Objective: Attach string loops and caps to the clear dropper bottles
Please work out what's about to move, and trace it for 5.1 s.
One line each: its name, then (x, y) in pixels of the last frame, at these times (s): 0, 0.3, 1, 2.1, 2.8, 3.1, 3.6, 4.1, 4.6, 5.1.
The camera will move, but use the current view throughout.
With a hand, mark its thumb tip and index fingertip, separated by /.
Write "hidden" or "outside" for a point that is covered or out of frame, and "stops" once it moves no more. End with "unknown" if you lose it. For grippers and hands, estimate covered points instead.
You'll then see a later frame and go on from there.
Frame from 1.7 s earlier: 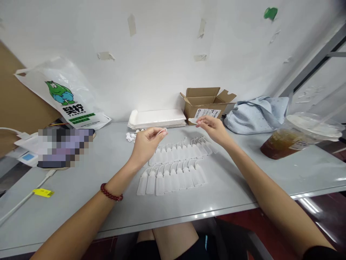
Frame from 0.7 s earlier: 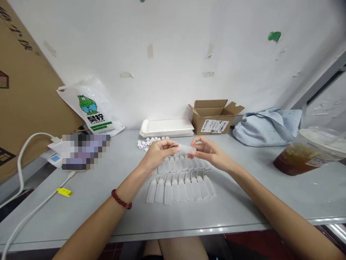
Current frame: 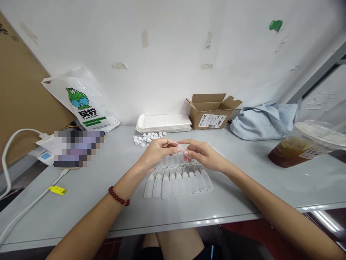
small white bottle cap: hidden hidden (141, 136) (172, 144) (176, 149) (178, 150) (180, 152) (181, 152) (182, 151) (184, 151)
left hand: (182, 149)/(180, 148) (182, 148)/(180, 149) (149, 133)/(149, 138) (175, 145)/(176, 146) (180, 151)/(181, 152) (181, 153)/(182, 152) (184, 153)/(181, 159) (183, 152)/(181, 165) (184, 151)/(182, 165) (186, 153)/(185, 164)
right hand: (184, 152)/(177, 144) (184, 151)/(178, 146) (187, 145)/(185, 143) (184, 149)/(182, 148) (184, 148)/(185, 148) (186, 145)/(188, 149) (186, 145)/(188, 150) (187, 143)/(189, 149) stops

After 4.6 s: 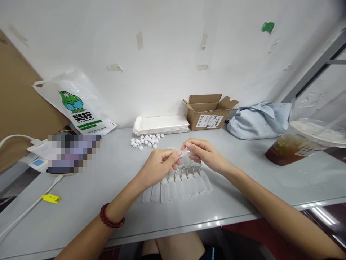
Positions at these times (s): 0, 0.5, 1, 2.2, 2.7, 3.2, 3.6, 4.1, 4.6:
clear dropper bottle with loop: (187, 153) (188, 153) (188, 156) (186, 149) (188, 140) (199, 134) (197, 134) (198, 138) (198, 138)
small white bottle cap: (180, 153) (182, 153) (182, 159) (180, 154) (182, 141) (195, 136) stops
left hand: (182, 153)/(180, 167) (184, 154)/(183, 166) (187, 161)/(183, 168) (183, 153)/(185, 167) (168, 148)/(168, 156) (154, 146)/(159, 147) (154, 146)/(159, 147) (155, 147)/(161, 149) (152, 147)/(158, 149)
right hand: (186, 143)/(184, 152) (186, 143)/(186, 152) (185, 146)/(186, 155) (190, 144)/(186, 148) (193, 135)/(191, 139) (201, 134)/(201, 133) (200, 135)/(198, 133) (215, 143)/(215, 145) (218, 149)/(223, 150)

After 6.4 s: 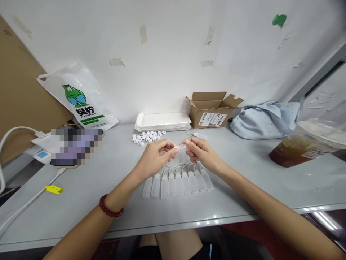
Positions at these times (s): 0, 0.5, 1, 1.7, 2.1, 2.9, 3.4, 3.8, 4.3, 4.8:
clear dropper bottle with loop: (182, 148) (184, 146) (183, 147) (183, 149) (184, 148) (183, 150) (201, 133) stops
small white bottle cap: (177, 147) (177, 146) (176, 147) (177, 149) (178, 148) (177, 149) (195, 133) stops
left hand: (180, 149)/(179, 152) (179, 145)/(179, 154) (180, 147)/(177, 157) (183, 151)/(183, 154) (181, 147)/(183, 155) (179, 148)/(176, 155) (143, 143)/(144, 141) (142, 143)/(144, 145) (142, 144)/(144, 146) (144, 146)/(144, 148)
right hand: (185, 140)/(184, 149) (184, 147)/(182, 145) (182, 147)/(180, 149) (183, 148)/(181, 153) (185, 147)/(182, 150) (184, 145)/(182, 151) (204, 134)/(202, 131) (203, 138)/(201, 134) (208, 134)/(202, 131) (213, 142)/(214, 144)

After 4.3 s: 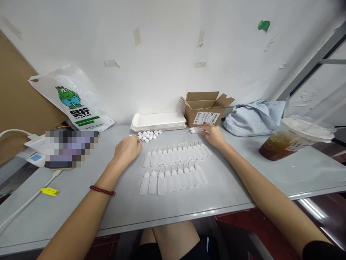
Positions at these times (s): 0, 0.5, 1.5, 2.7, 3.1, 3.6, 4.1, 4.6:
clear dropper bottle with loop: (207, 150) (207, 150) (183, 141) (176, 147) stops
small white bottle cap: hidden hidden (168, 141) (169, 146) stops
left hand: (138, 144)/(140, 145) (140, 145)/(140, 147) (170, 141)/(170, 142) (172, 148)/(173, 148) (172, 147)/(173, 149) (174, 145)/(171, 158) (175, 148)/(176, 151) (176, 149)/(174, 155)
right hand: (202, 132)/(197, 129) (206, 139)/(208, 141) (182, 143)/(180, 144) (179, 145)/(176, 149) (178, 143)/(178, 152) (178, 142)/(180, 151) (179, 139)/(181, 150) (179, 140)/(179, 148)

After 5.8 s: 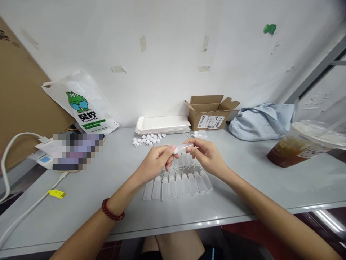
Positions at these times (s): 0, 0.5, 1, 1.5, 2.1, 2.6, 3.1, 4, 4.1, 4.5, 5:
clear dropper bottle with loop: (184, 148) (182, 151) (181, 152) (182, 149) (196, 131) (199, 138) (202, 136) (203, 139) stops
clear dropper bottle with loop: hidden hidden hidden hidden (207, 155) (207, 155) (207, 155) (208, 155) (208, 153) (189, 147) (182, 153)
small white bottle cap: (176, 150) (176, 153) (177, 154) (177, 149) (190, 128) (194, 138) (197, 137) stops
small white bottle cap: hidden hidden hidden hidden hidden (150, 143) (149, 146) (151, 145) (155, 144) (173, 147) (176, 149)
left hand: (177, 146)/(172, 163) (180, 150)/(177, 161) (181, 153)/(177, 164) (177, 148)/(176, 161) (158, 141)/(158, 139) (150, 145)/(154, 141) (150, 147)/(155, 145) (152, 146)/(156, 143) (156, 145)/(159, 142) (176, 147)/(174, 145) (178, 150)/(179, 147)
right hand: (186, 146)/(183, 149) (185, 144)/(185, 152) (184, 143)/(195, 155) (186, 141)/(189, 151) (198, 133)/(199, 131) (204, 140)/(203, 137) (205, 137)/(204, 133) (205, 152)/(214, 156) (203, 149)/(211, 154) (185, 150)/(190, 151) (183, 157)/(182, 160)

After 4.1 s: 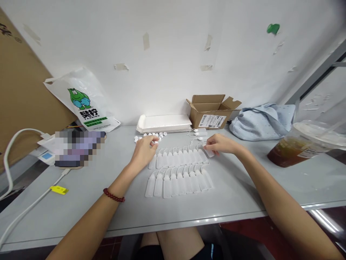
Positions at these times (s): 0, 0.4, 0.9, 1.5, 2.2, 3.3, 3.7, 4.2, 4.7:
clear dropper bottle with loop: (209, 152) (191, 146) (183, 151) (183, 147) (185, 145) (186, 141) (190, 137) (185, 141) (185, 143)
small white bottle cap: (156, 142) (174, 145) (178, 147) (176, 147) (182, 251) (186, 171) (187, 150) (175, 135) (177, 143)
left hand: (157, 143)/(160, 140) (178, 145)/(176, 143) (180, 148)/(181, 145) (179, 148)/(176, 145) (175, 144)/(175, 151) outside (190, 155)/(190, 151) (181, 136)/(179, 135) (185, 145)/(179, 142)
right hand: (204, 148)/(212, 152) (187, 148)/(192, 149) (185, 155)/(183, 158) (188, 143)/(186, 149) (191, 138)/(189, 143) (192, 136)/(191, 142) (197, 131)/(194, 136) (191, 136)/(188, 141) (190, 138)/(189, 145)

